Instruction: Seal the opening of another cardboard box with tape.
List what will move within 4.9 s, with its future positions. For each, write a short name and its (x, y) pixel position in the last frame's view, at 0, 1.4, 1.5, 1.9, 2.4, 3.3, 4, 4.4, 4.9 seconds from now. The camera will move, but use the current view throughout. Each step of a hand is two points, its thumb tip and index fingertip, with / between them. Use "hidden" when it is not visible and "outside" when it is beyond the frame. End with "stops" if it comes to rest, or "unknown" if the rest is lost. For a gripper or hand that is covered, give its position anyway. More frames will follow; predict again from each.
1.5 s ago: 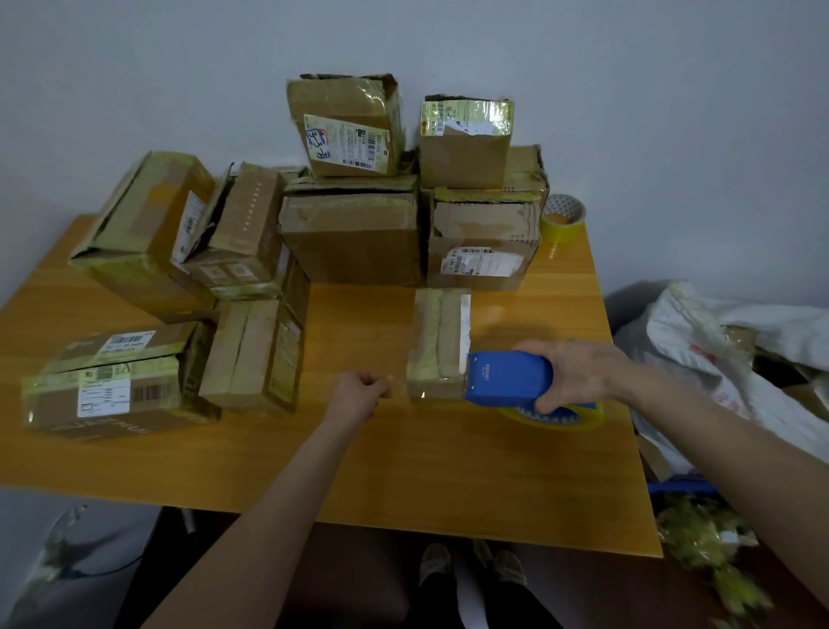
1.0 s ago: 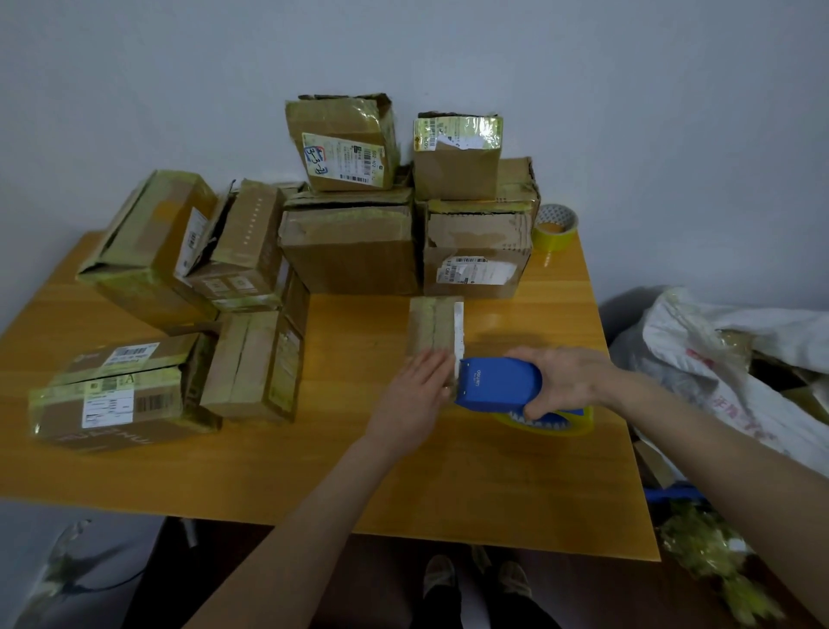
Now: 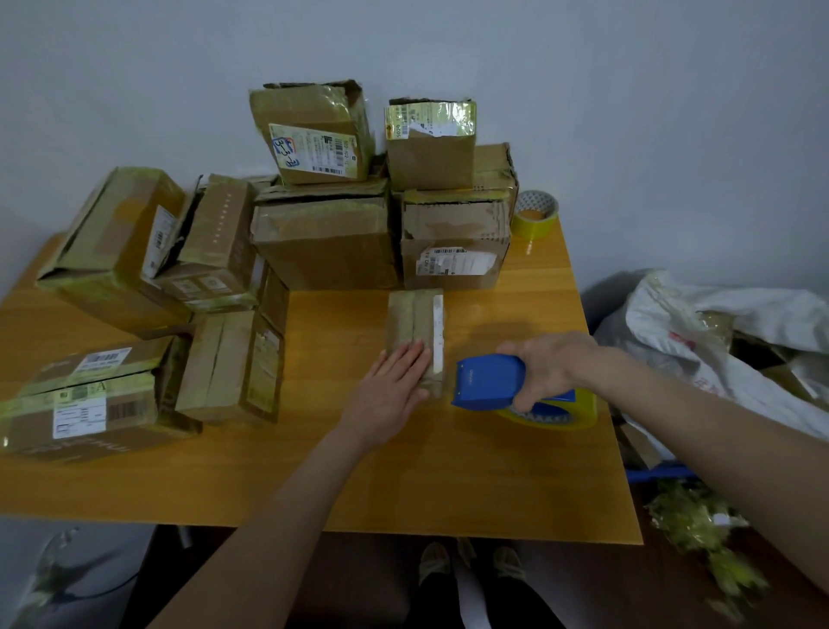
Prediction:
small cardboard box with white label along one edge: (416, 341) (416, 342) (416, 341) (414, 337) (412, 339) (409, 338) (408, 336) (417, 361) (404, 351)
left hand: (429, 389)/(427, 344) (431, 383)/(426, 341) (421, 373)/(408, 335) (394, 373)/(374, 350) (386, 377)/(375, 372) (395, 390)/(373, 337) (373, 349)/(368, 335) (381, 364)/(409, 322) (400, 355)/(379, 320)
right hand: (517, 408)/(493, 366) (524, 357)/(551, 368) (505, 341)/(523, 321) (414, 375)/(439, 344) (415, 372)/(441, 336) (412, 379)/(422, 350) (411, 364)/(417, 356) (440, 347)/(451, 305) (418, 367)/(435, 352)

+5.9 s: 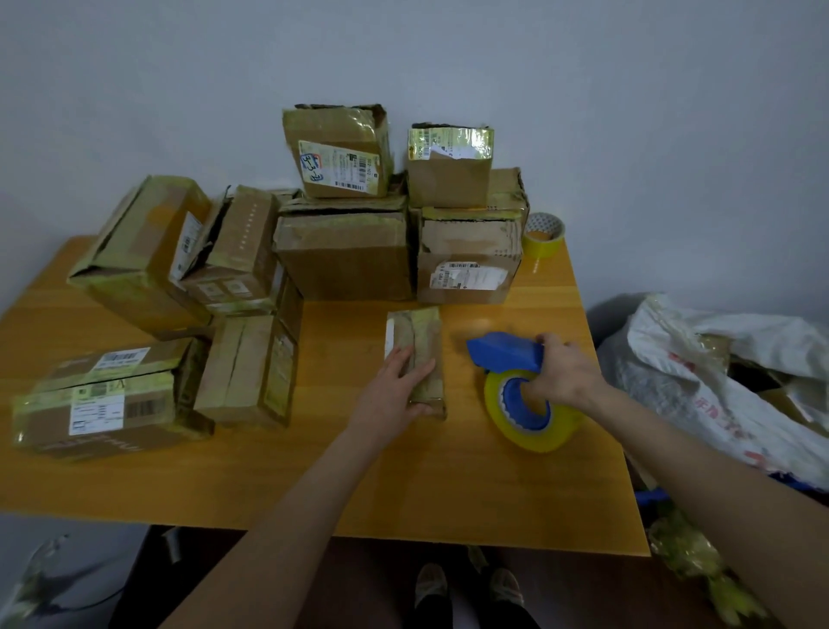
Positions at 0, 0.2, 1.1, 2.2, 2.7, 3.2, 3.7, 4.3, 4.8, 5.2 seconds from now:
blue tape dispenser with yellowish tape roll: (522, 386) (517, 390) (477, 358) (495, 386) (509, 392) (498, 399) (495, 400) (522, 401) (510, 408) (529, 393)
left hand: (431, 407)/(432, 355) (429, 408)/(432, 357) (405, 350)/(405, 355) (346, 382)/(345, 396) (350, 392)/(348, 402) (370, 391)/(368, 402) (406, 389)/(409, 356) (422, 422)/(426, 370) stops
right hand: (524, 393)/(536, 348) (500, 386)/(522, 353) (491, 389)/(471, 332) (506, 414)/(483, 363) (524, 417)/(500, 369) (508, 420)/(493, 378) (502, 426)/(496, 381) (529, 425)/(515, 380) (504, 425)/(497, 390) (509, 392)/(508, 375)

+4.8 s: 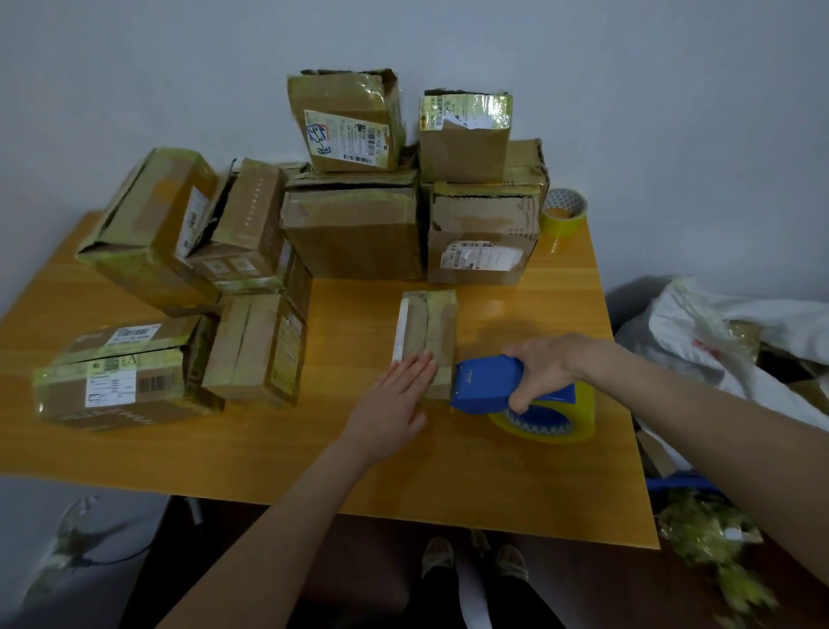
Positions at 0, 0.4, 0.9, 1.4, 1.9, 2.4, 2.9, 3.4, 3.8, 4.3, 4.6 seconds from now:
blue tape dispenser with yellowish tape roll: (519, 396) (539, 381) (507, 363) (518, 359) stops
small cardboard box with white label along one edge: (425, 344) (423, 345) (428, 341) (424, 344) (422, 342) (422, 339) (418, 334) (411, 335) (355, 347) (345, 342) (327, 318)
small plain-topped cardboard box: (254, 348) (254, 348) (254, 348) (254, 348) (254, 348) (254, 348) (254, 348) (249, 346) (271, 348) (286, 347) (258, 326)
left hand: (428, 404)/(434, 354) (428, 404)/(433, 353) (403, 362)/(404, 328) (390, 365)/(386, 346) (398, 367)/(388, 353) (410, 383)/(388, 367) (403, 374)/(391, 352) (292, 341)/(275, 320) (255, 351)/(243, 366) (264, 366)/(267, 360) (231, 363)/(247, 346)
right hand: (512, 413)/(506, 376) (518, 380)/(518, 362) (517, 339)/(511, 351) (459, 354)/(471, 331) (437, 372)/(458, 349) (429, 386)/(456, 352) (424, 369)/(440, 339) (406, 348)/(442, 344) (350, 359)/(380, 354) (363, 357)/(376, 341) (355, 345)/(368, 323)

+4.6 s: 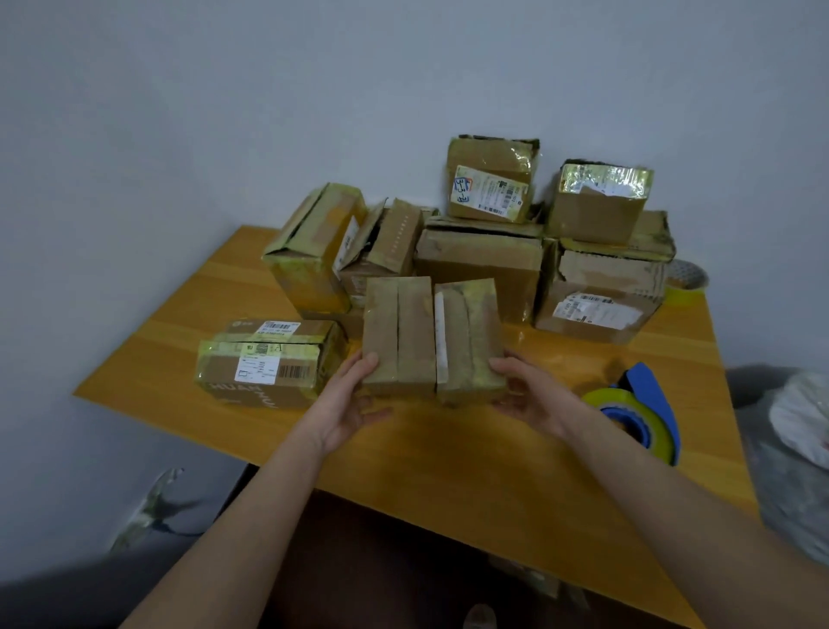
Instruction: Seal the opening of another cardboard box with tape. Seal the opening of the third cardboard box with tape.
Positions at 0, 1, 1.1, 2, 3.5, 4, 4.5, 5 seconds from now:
small cardboard box with white label along one edge: (468, 338) (183, 169) (167, 173) (240, 226) (249, 229) stops
small plain-topped cardboard box: (398, 336) (107, 232) (104, 233) (215, 219) stops
left hand: (382, 362)/(382, 352) (60, 258)/(82, 260) (54, 249)/(77, 254) (183, 206)/(188, 220) (305, 176)/(310, 159) (450, 230)/(452, 212) (576, 184)/(550, 168) (570, 146)/(542, 145)
right hand: (489, 367)/(491, 352) (188, 180)/(214, 191) (172, 180)/(201, 193) (238, 224)/(253, 237) (326, 188)/(343, 167) (459, 237)/(478, 218) (606, 203)/(654, 202) (642, 164)/(646, 186)

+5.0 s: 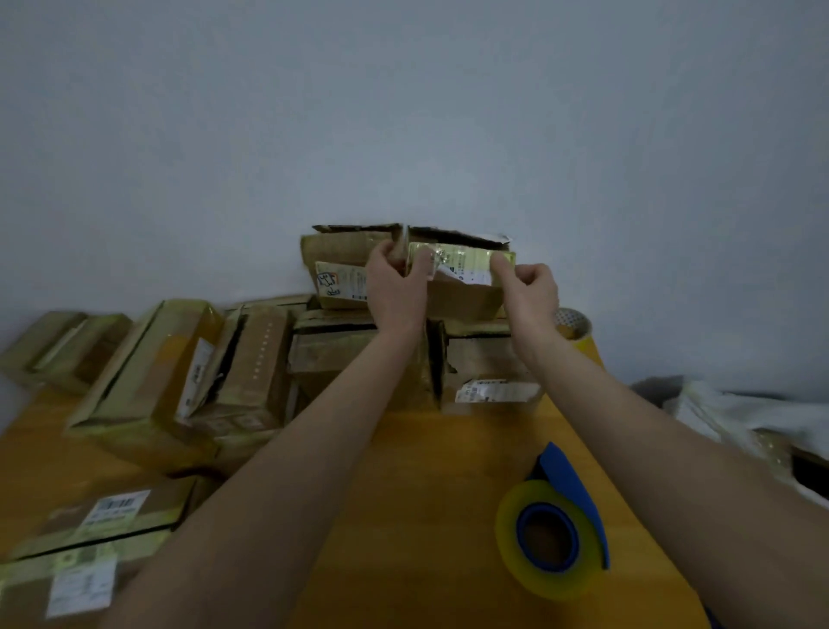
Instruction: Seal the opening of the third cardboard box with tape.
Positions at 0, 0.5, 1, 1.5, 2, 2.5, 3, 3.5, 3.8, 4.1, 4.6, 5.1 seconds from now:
blue tape dispenser with yellowish tape roll: (552, 525) (552, 525) (552, 525) (552, 525) (550, 532) (540, 521) (552, 523) (458, 527) (457, 514) (453, 521) (475, 506) (483, 501)
small cardboard box with white and yellow top label: (459, 274) (404, 460) (425, 537) (431, 539) (436, 542) (436, 547) (429, 555) (432, 574) (416, 589) stops
left hand: (422, 246)/(395, 242) (364, 431)/(351, 415) (395, 530)/(384, 485) (417, 556)/(416, 500) (403, 553)/(403, 495) (404, 557)/(403, 495) (388, 557)/(397, 497) (395, 565)/(400, 504) (363, 506)/(380, 509) (400, 498)/(407, 507) (423, 505)/(427, 496) (434, 485)/(433, 476)
right hand: (499, 254)/(510, 271) (444, 436)/(463, 435) (458, 520)/(464, 480) (455, 521)/(461, 485) (560, 541)/(592, 558) (536, 520)/(559, 464) (543, 529)/(558, 492) (486, 550)/(467, 490) (487, 539)/(462, 475) (485, 539)/(441, 471) (512, 536)/(465, 457) (521, 536)/(478, 450)

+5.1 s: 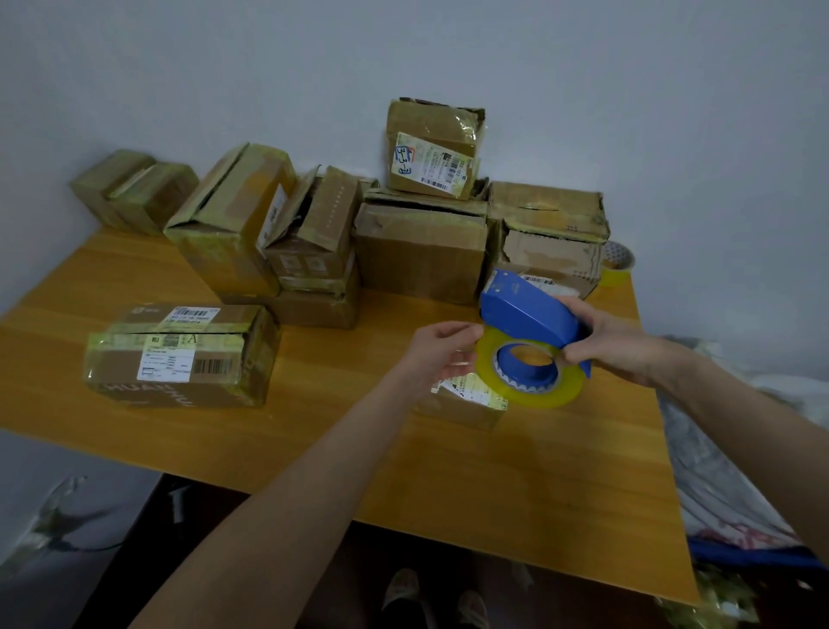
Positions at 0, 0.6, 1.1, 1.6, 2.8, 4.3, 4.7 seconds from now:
blue tape dispenser with yellowish tape roll: (531, 338) (527, 339) (523, 339) (513, 341) (502, 348) (519, 365) (511, 359)
left hand: (483, 332)/(481, 329) (475, 326)/(471, 330) (429, 308)/(442, 323) (451, 323)/(448, 330) (412, 351)/(418, 359) (406, 349)/(410, 357) (414, 357)/(410, 365)
right hand: (558, 371)/(527, 311) (546, 370)/(525, 310) (546, 366)/(518, 310) (537, 368)/(509, 313) (506, 361)/(491, 303) (514, 372)/(505, 321) (502, 365)/(497, 316)

